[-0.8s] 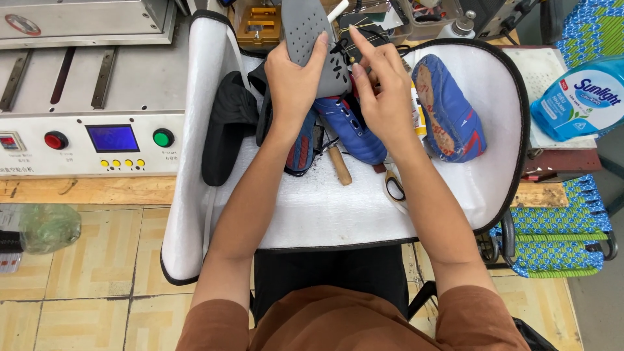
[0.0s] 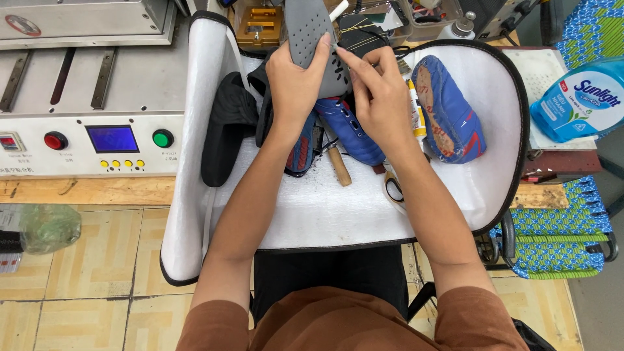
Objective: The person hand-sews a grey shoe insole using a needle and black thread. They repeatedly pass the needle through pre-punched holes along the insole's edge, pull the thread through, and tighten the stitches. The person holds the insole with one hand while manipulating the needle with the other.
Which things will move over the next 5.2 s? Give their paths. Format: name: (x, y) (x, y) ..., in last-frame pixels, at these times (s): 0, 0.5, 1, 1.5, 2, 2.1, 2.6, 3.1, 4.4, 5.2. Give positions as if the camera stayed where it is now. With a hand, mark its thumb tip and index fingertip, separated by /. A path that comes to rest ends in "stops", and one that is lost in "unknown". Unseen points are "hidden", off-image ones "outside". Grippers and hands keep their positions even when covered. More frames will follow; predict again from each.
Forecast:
right hand: (358, 70)/(343, 47) (348, 76)/(336, 42) (355, 73)/(339, 44) (363, 63)/(353, 39) (353, 73)/(337, 45) (354, 73)/(338, 49) (361, 65)/(360, 26) (353, 73)/(337, 50) (359, 68)/(354, 31) (362, 65)/(349, 38)

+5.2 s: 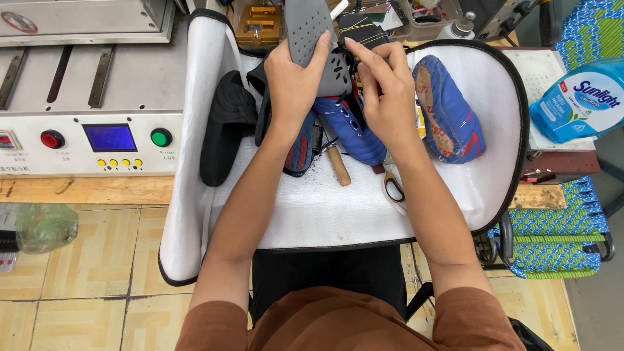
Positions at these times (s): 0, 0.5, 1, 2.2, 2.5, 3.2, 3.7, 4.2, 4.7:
sewing awl needle with brass collar: (358, 65) (349, 71) (350, 71) (350, 70) (354, 68) (356, 64) (351, 66) (348, 70) (387, 47)
right hand: (363, 65)/(350, 37) (352, 73)/(338, 47) (353, 75)/(340, 44) (354, 73)/(338, 47) (356, 69)/(343, 46) (362, 64)/(352, 38) (357, 68)/(357, 30) (353, 74)/(338, 48) (385, 53)/(384, 23)

